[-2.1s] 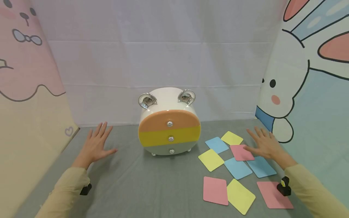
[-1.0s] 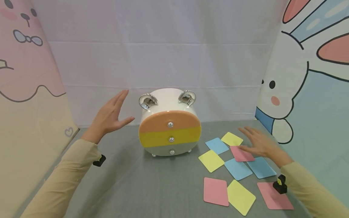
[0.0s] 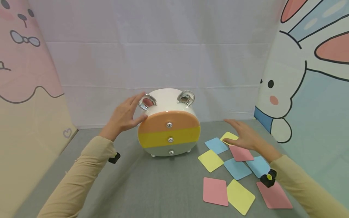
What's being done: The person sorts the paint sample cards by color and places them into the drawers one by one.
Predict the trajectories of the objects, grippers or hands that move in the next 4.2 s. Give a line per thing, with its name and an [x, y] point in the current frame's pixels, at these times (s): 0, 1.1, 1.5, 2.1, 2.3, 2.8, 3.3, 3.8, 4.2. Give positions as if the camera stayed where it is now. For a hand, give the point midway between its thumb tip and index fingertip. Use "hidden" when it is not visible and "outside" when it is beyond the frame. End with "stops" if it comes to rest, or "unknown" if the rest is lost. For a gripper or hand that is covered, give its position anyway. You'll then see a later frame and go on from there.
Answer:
orange drawer: [169, 122] [169, 122] [169, 122] [169, 122] [169, 122] [169, 124] [170, 130] [171, 137] [171, 140]
right hand: [223, 131] [185, 125] [173, 128] [168, 126] [168, 125] [168, 127] [169, 134] [170, 142] [170, 146]

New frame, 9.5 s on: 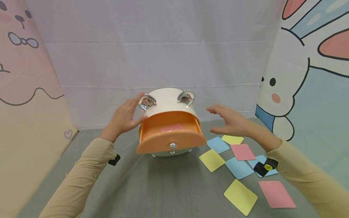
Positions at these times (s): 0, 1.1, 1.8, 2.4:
right hand: [207, 121] [264, 175] [273, 190] [278, 186]

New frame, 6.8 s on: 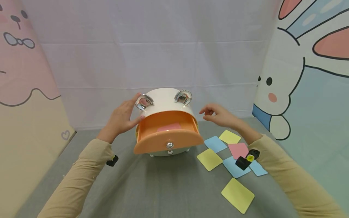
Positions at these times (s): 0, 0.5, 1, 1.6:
right hand: [201, 117] [229, 133] [236, 146] unknown

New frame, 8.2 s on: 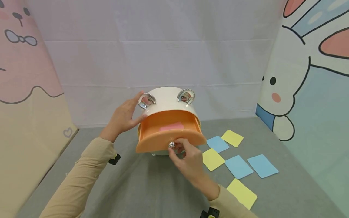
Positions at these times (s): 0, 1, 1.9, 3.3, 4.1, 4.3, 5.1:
orange drawer: [171, 140] [170, 129] [169, 122] stops
yellow drawer: hidden [164, 140] [164, 140] [169, 137] [171, 145] [172, 149] [173, 157]
right hand: [170, 146] [170, 134] [169, 126] [170, 140] [172, 148] [172, 153] [173, 163]

